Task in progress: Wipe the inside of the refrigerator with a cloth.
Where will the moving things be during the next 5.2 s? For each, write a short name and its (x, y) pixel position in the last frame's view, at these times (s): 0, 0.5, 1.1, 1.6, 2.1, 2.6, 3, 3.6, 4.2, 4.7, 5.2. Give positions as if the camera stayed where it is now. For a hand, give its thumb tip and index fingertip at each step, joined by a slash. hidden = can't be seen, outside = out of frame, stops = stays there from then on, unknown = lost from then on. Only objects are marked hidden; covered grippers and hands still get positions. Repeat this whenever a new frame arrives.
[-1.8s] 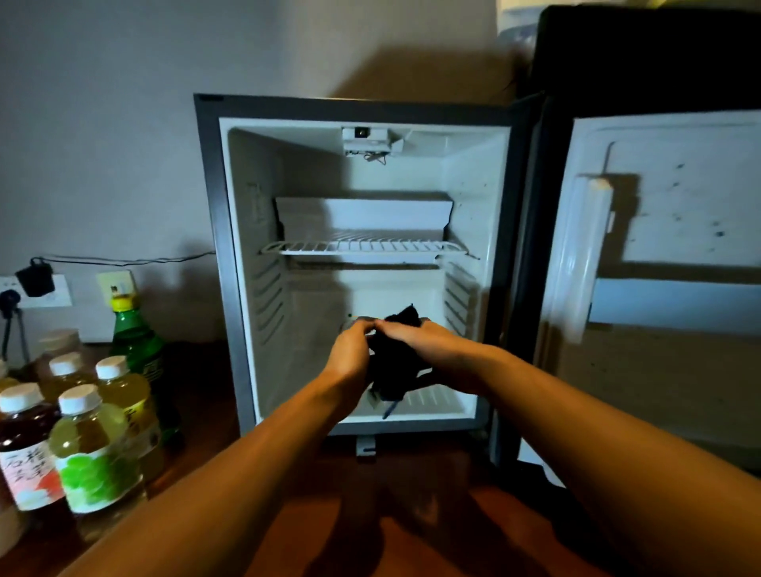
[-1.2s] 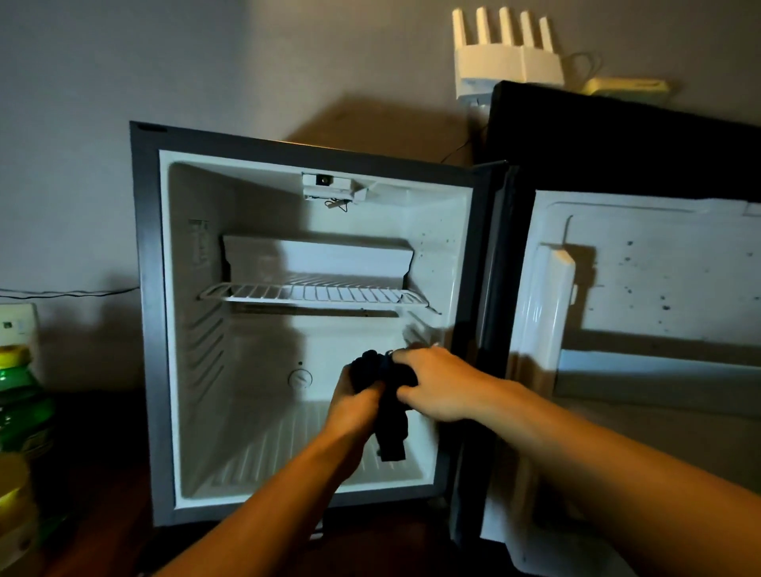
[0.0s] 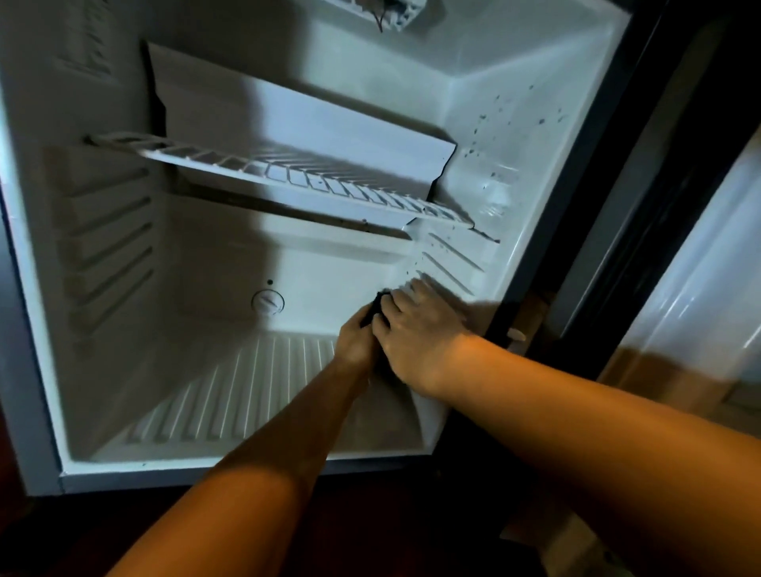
dark blue cloth: (378, 312) (376, 391) (378, 286) (403, 406) (394, 443) (400, 346) (398, 350) (429, 444) (426, 319) (425, 241) (455, 265)
left hand: (383, 318)/(387, 300) (375, 376)/(386, 369) (392, 317)/(391, 307) (399, 377)/(419, 372) (385, 403)/(405, 404) (385, 307)/(401, 314) (398, 318)/(412, 327) (413, 403)/(427, 412) (412, 323)/(413, 315) (423, 318)/(409, 286) (427, 331)/(431, 333)
right hand: (385, 341)/(381, 306) (365, 355)/(354, 338) (379, 306)/(381, 287) (402, 358)/(405, 340) (388, 378)/(389, 351) (376, 290)/(376, 285) (394, 298)/(397, 291) (423, 369)/(414, 344) (393, 295)/(390, 276) (407, 307)/(394, 260) (433, 322)/(425, 306)

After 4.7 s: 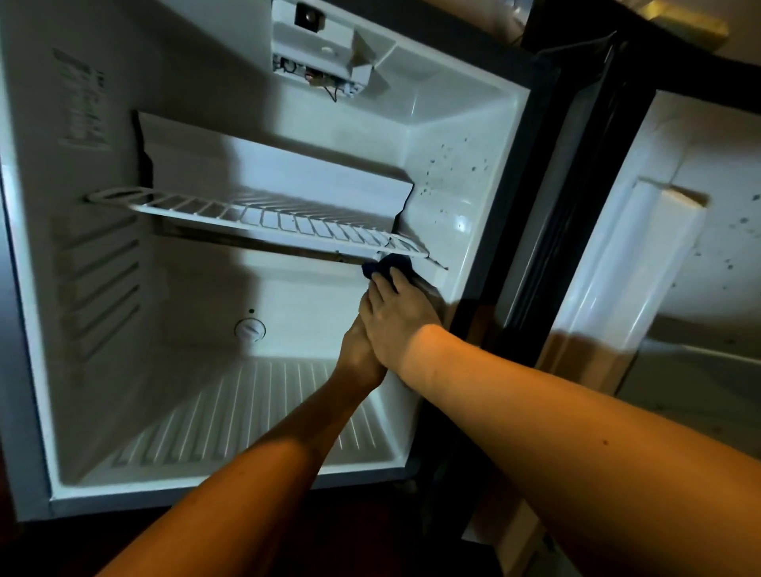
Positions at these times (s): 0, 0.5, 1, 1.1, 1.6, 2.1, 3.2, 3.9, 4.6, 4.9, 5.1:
dark blue cloth: (390, 269) (413, 291) (387, 249) (388, 251) (412, 278) (425, 247) (396, 340) (389, 315) (412, 120) (404, 129) (419, 138)
left hand: (391, 339)/(379, 310) (391, 351)/(396, 352) (388, 307)/(387, 301) (388, 308)/(388, 303) (397, 343)/(410, 344) (415, 308)/(421, 315) (380, 397)/(389, 400) (376, 363)/(380, 363) (399, 201)/(398, 204) (419, 205)/(416, 200) (435, 208)/(430, 201)
right hand: (376, 330)/(363, 287) (395, 343)/(389, 328) (373, 297)/(370, 267) (369, 301)/(367, 271) (400, 336)/(391, 298) (414, 294)/(402, 246) (388, 379)/(386, 358) (375, 347)/(373, 329) (409, 168)/(399, 154) (407, 171)/(405, 158) (432, 180)/(427, 168)

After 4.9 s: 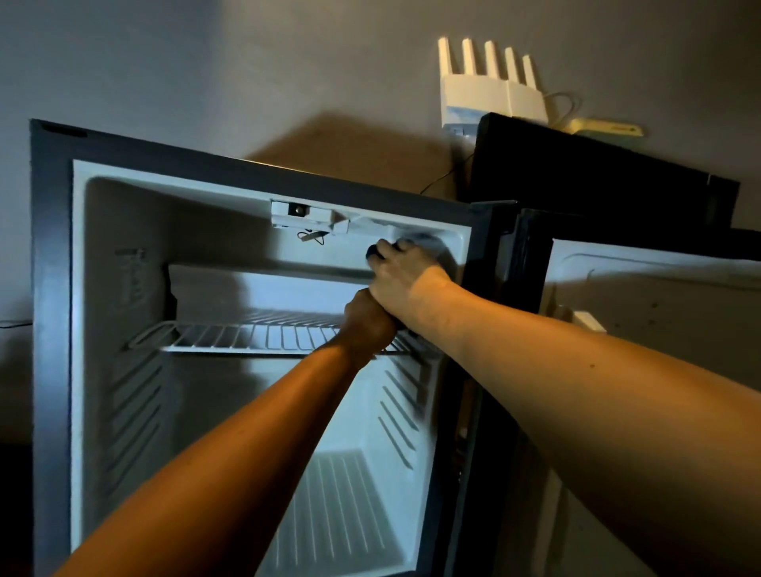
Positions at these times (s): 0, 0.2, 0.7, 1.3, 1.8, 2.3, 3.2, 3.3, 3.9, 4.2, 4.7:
dark blue cloth: (380, 252) (393, 258) (417, 285) (417, 252) (371, 300) (304, 356) (330, 406) (334, 393) (332, 353) (333, 367) (307, 352)
left hand: (399, 312)/(397, 307) (413, 314)/(409, 306) (440, 344)/(436, 335) (427, 310)/(418, 296) (355, 305)/(376, 296) (291, 353)/(300, 368) (325, 397)/(323, 419) (324, 387)/(326, 414) (325, 357)/(322, 364) (327, 382)/(337, 367) (288, 365)/(302, 361)
right hand: (386, 285)/(385, 272) (408, 291)/(404, 278) (431, 329)/(418, 298) (417, 302)/(411, 272) (387, 298)/(386, 262) (317, 367)/(313, 336) (322, 405)/(334, 399) (335, 399)/(352, 386) (342, 361)/(365, 338) (340, 366)/(341, 346) (307, 387)/(310, 341)

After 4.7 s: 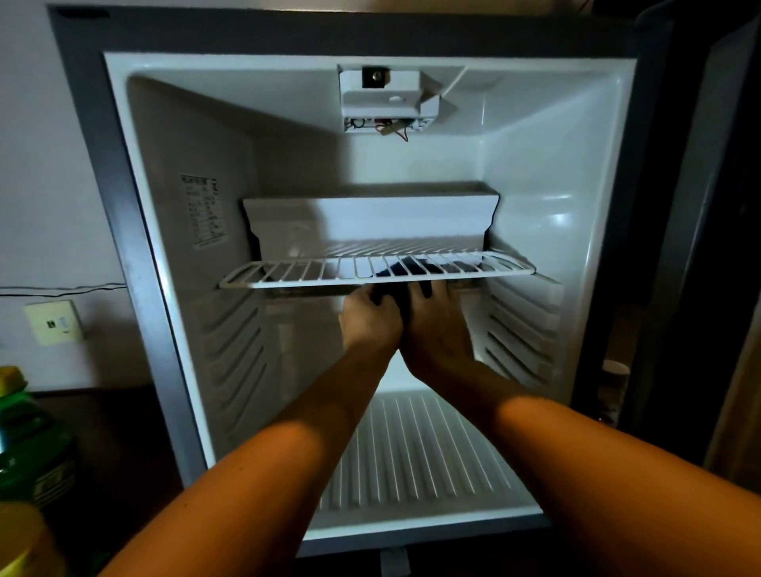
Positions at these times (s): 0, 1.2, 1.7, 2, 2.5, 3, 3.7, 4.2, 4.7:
dark blue cloth: (401, 283) (441, 272) (347, 282) (323, 292) (332, 354) (321, 270) (298, 216) (418, 221) (451, 197)
left hand: (382, 299)/(396, 293) (426, 284)/(433, 293) (332, 288)/(325, 292) (313, 299)/(300, 286) (344, 311)/(317, 315) (300, 222)/(283, 211) (330, 243)/(327, 225) (420, 240)/(426, 231) (467, 204)/(472, 194)
right hand: (405, 321)/(402, 270) (428, 341)/(440, 294) (337, 341)/(334, 301) (315, 342)/(311, 303) (323, 355)/(310, 354) (334, 251)/(323, 275) (343, 254)/(342, 242) (425, 202)/(426, 212) (481, 192)/(486, 179)

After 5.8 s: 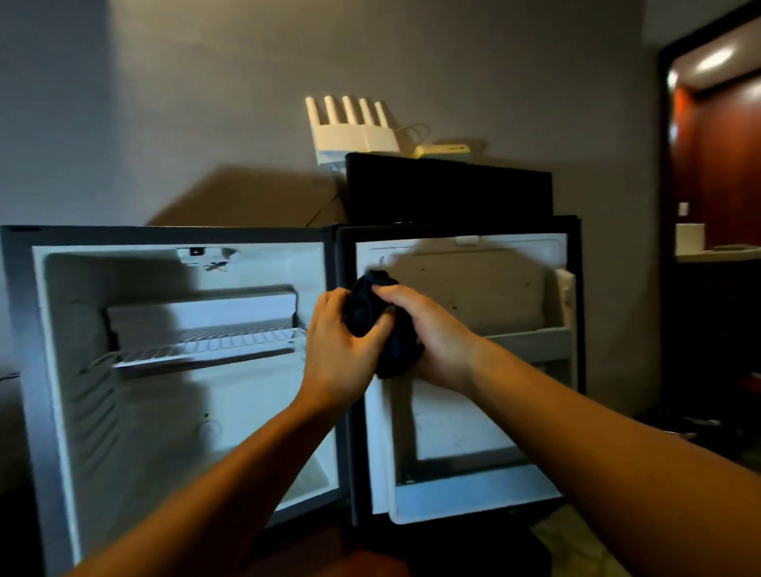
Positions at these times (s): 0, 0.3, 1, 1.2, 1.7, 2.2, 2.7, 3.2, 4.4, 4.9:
dark blue cloth: (380, 321) (439, 321) (595, 292) (539, 323) (545, 274) (541, 311) (522, 316) (512, 317) (492, 309) (499, 316)
left hand: (392, 309)/(372, 311) (452, 308)/(427, 305) (495, 371)/(486, 347) (484, 363)/(479, 355) (497, 363)/(481, 351) (482, 370)/(478, 344) (469, 356)/(461, 352) (468, 358)/(461, 352) (437, 369)/(433, 353) (443, 363)/(434, 351)
right hand: (373, 287)/(354, 299) (448, 293)/(410, 305) (597, 306)/(602, 266) (554, 345)/(537, 310) (576, 303)/(552, 278) (563, 328)/(531, 323) (550, 325)/(522, 327) (541, 323)/(510, 325) (510, 309)/(484, 305) (520, 315)/(496, 314)

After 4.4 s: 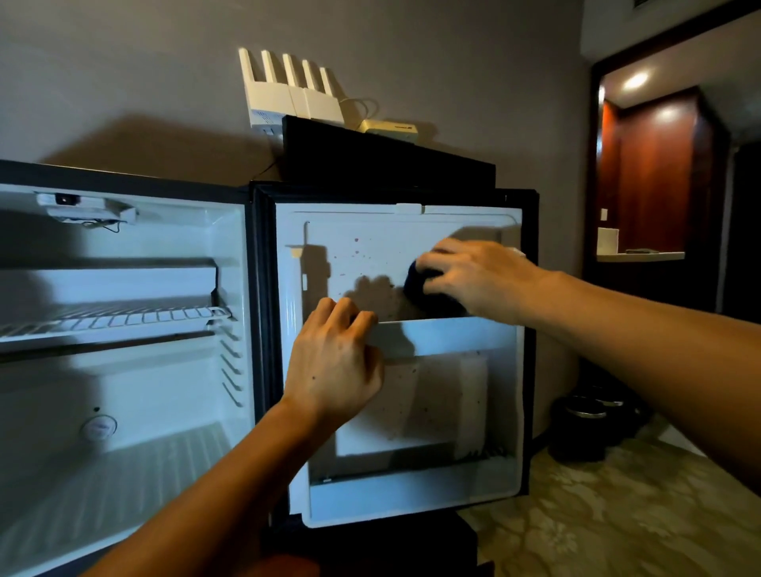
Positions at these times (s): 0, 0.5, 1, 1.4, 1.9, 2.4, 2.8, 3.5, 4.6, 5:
dark blue cloth: (430, 285) (437, 293) (417, 285) (402, 300) (381, 300) (362, 299) (335, 275) (404, 301) (461, 339) (486, 430)
left hand: (368, 348)/(364, 331) (375, 341)/(366, 329) (375, 343)/(367, 329) (369, 338)/(366, 328) (349, 348)/(342, 336) (344, 348)/(347, 330) (343, 362)/(344, 327) (341, 346)/(339, 335) (484, 382)/(413, 303) (482, 441)/(465, 408)
right hand: (449, 285)/(423, 281) (459, 292)/(435, 291) (429, 287)/(412, 276) (415, 304)/(401, 298) (397, 306)/(382, 302) (382, 309)/(366, 304) (353, 284)/(331, 266) (431, 304)/(406, 318) (464, 323)/(452, 313) (475, 397)/(454, 424)

